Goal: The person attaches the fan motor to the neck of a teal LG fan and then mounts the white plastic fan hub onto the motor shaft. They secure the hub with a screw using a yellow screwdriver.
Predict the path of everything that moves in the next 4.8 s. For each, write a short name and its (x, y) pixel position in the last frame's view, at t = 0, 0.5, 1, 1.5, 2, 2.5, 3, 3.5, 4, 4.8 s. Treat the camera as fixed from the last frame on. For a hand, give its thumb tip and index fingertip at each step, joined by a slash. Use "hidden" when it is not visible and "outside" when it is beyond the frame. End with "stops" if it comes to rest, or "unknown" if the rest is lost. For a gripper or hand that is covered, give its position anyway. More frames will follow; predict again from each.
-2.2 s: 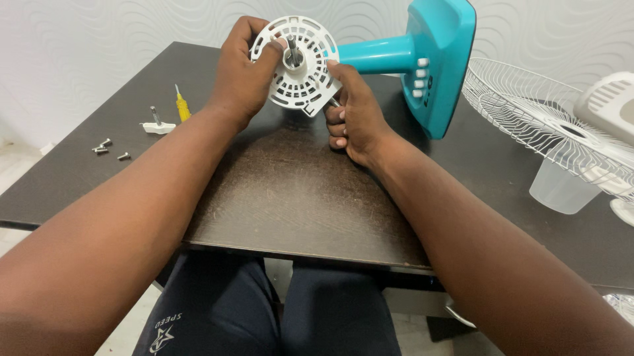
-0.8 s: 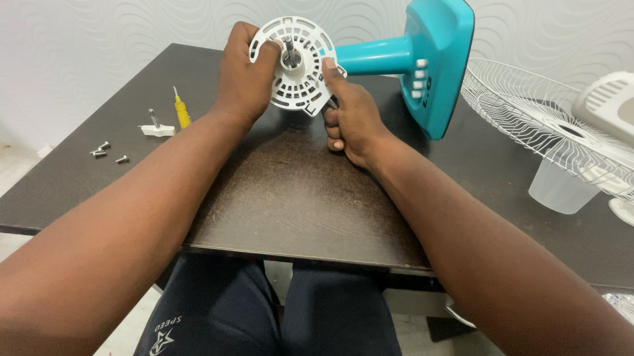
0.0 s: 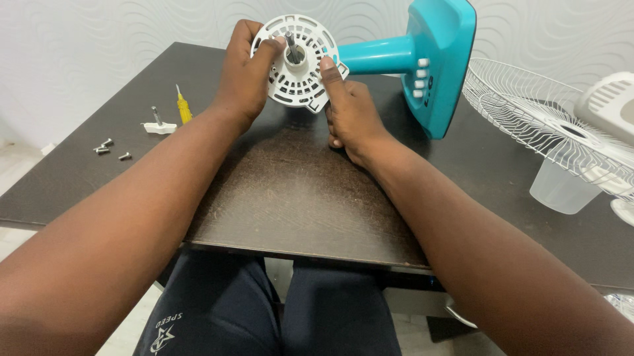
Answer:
white round plastic fan hub: (296, 62) (304, 59) (310, 57) (306, 57) (309, 57) (306, 58) (305, 60) (305, 60) (305, 60) (315, 64)
metal fan motor with shaft: (294, 54) (306, 50) (309, 50) (305, 48) (308, 48) (307, 48) (308, 51) (308, 52) (308, 52) (314, 54)
small silver screw: (125, 156) (125, 156) (125, 156) (125, 156) (125, 156) (125, 156) (125, 156) (125, 156) (190, 106) (288, 30)
left hand: (276, 41)/(272, 42) (274, 31)/(273, 47) (281, 41)/(280, 52) (280, 37)/(274, 55) (281, 37)/(275, 53) (263, 29)/(264, 49) (198, 143)/(188, 139) (131, 163)/(99, 154) (137, 153)/(128, 156) (283, 25)/(279, 25)
right hand: (328, 60)/(328, 105) (336, 57)/(331, 104) (340, 56)/(332, 102) (340, 56)/(327, 102) (343, 56)/(329, 99) (336, 57)/(331, 103) (336, 60)/(332, 106) (335, 62)/(339, 108) (335, 61)/(333, 106) (345, 58)/(334, 98)

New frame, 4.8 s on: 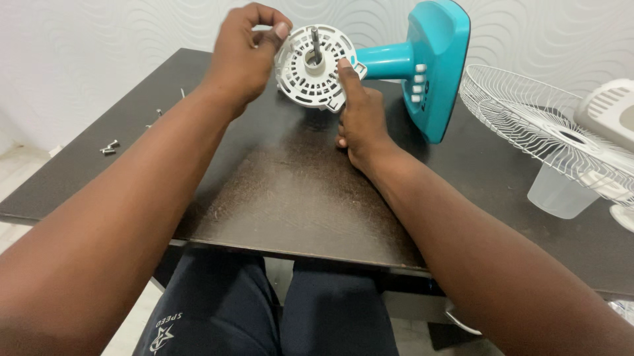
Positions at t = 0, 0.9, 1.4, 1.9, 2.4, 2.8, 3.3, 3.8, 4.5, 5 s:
metal fan motor with shaft: (315, 57) (311, 61) (310, 62) (305, 62) (306, 60) (305, 60) (298, 65) (302, 63) stops
left hand: (285, 30)/(282, 29) (289, 40)/(283, 42) (290, 42)/(282, 43) (291, 43)/(286, 45) (288, 43)/(282, 44) (289, 43)/(283, 44) (291, 45)/(288, 41) (287, 51)/(286, 47) (288, 60)/(289, 51) (291, 63)/(291, 47)
right hand: (345, 62)/(335, 101) (326, 81)/(321, 99) (329, 75)/(325, 100) (321, 75)/(319, 105) (326, 72)/(321, 100) (322, 73)/(317, 103) (317, 76)/(314, 105) (320, 75)/(315, 102) stops

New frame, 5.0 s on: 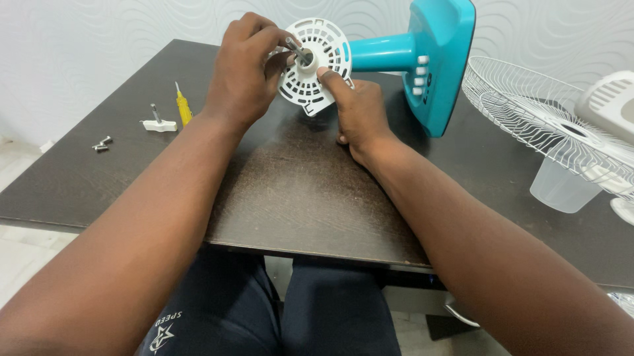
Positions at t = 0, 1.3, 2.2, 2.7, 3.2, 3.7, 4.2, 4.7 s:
small silver screw: hidden hidden hidden hidden hidden (282, 45) (286, 43) (294, 31)
left hand: (290, 58)/(290, 42) (289, 49)/(282, 46) (288, 50)/(283, 46) (286, 51)/(281, 48) (285, 52)/(280, 52) (284, 47)/(281, 50) (285, 48)/(277, 48) (247, 14)/(264, 31)
right hand: (323, 69)/(317, 97) (333, 57)/(337, 102) (336, 55)/(338, 101) (337, 55)/(338, 103) (338, 53)/(334, 104) (338, 53)/(339, 103) (341, 54)/(336, 104) (346, 49)/(334, 99)

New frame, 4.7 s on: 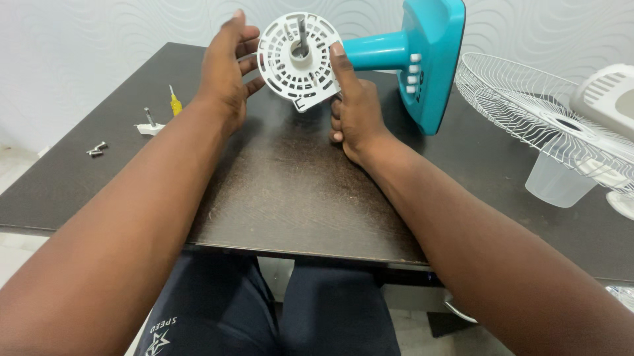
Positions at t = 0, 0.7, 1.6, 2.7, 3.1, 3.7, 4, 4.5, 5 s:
white round plastic fan hub: (300, 59) (299, 57) (290, 61) (299, 52) (294, 46) (250, 36) (248, 39) (260, 51) (281, 64)
metal fan motor with shaft: (300, 51) (294, 70) (289, 67) (285, 76) (282, 72) (240, 58) (237, 57) (241, 63) (256, 66)
yellow screwdriver: (175, 103) (175, 103) (235, 71) (303, 133) (303, 133) (295, 122) (300, 111) (339, 58) (354, 57)
left hand: (239, 17)/(257, 34) (230, 29)/(234, 32) (237, 78)/(230, 66) (304, 111)/(276, 27) (306, 94)/(289, 30) (276, 73)/(234, 20) (276, 75)/(234, 17) (283, 82)/(250, 24) (279, 101)/(266, 35)
right hand: (338, 50)/(328, 100) (330, 53)/(317, 97) (328, 51)/(313, 97) (336, 47)/(313, 91) (334, 45)/(311, 93) (303, 134)/(310, 118) (311, 111)/(308, 113) (339, 55)/(346, 48) (345, 47)/(349, 51)

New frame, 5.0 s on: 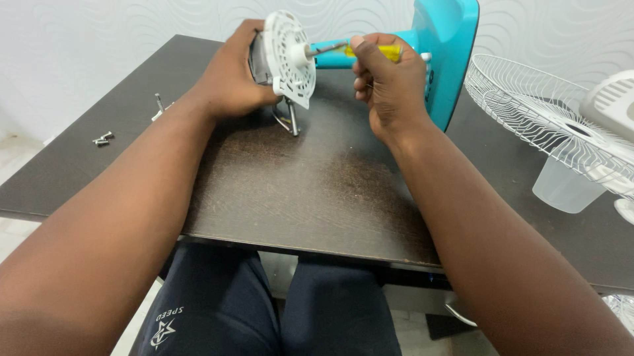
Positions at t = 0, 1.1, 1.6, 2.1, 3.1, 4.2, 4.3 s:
white round plastic fan hub: (291, 57) (295, 62) (285, 47) (290, 50) (283, 51) (270, 50) (268, 49)
metal fan motor with shaft: (266, 59) (268, 62) (263, 55) (264, 57) (262, 66) (255, 57) (253, 56)
yellow screwdriver: (367, 52) (384, 43) (368, 20) (371, 26) (355, 26) (335, 47) (333, 44)
left hand: (287, 95)/(277, 28) (278, 98)/(261, 31) (294, 83)/(264, 16) (279, 89)/(254, 24) (293, 101)/(269, 10) (281, 71)/(247, 17) (280, 74)/(246, 19)
right hand: (357, 42)/(361, 46) (340, 44)/(366, 55) (334, 18)/(353, 29) (336, 20)/(352, 33) (314, 17)/(330, 16) (338, 19)/(325, 50) (330, 22)/(323, 49)

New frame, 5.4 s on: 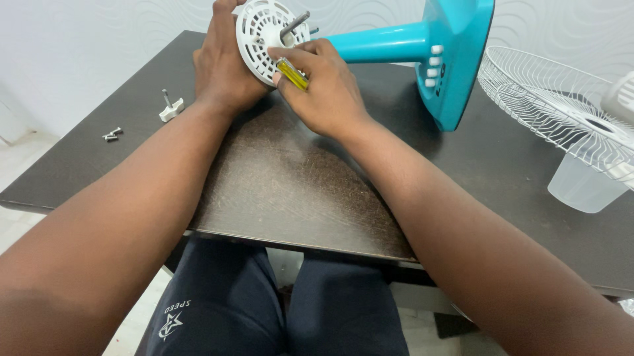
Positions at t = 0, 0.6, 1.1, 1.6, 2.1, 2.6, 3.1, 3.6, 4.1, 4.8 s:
yellow screwdriver: (291, 73) (289, 79) (286, 80) (325, 45) (318, 38) (308, 44) (309, 43) (307, 36) (302, 45) (307, 38)
left hand: (291, 60)/(240, 1) (285, 62)/(248, 6) (282, 61)/(249, 5) (287, 59)/outside (290, 61)/(242, 1) (289, 63)/outside (286, 62)/outside (281, 54)/(254, 6) (273, 53)/(245, 3) (275, 60)/(246, 6)
right hand: (278, 79)/(272, 50) (279, 84)/(271, 49) (278, 86)/(269, 51) (300, 35)/(302, 61) (296, 34)/(314, 38) (298, 44)/(303, 37) (299, 45)/(310, 33) (312, 21)/(322, 42) (304, 30)/(334, 61) (323, 34)/(327, 37)

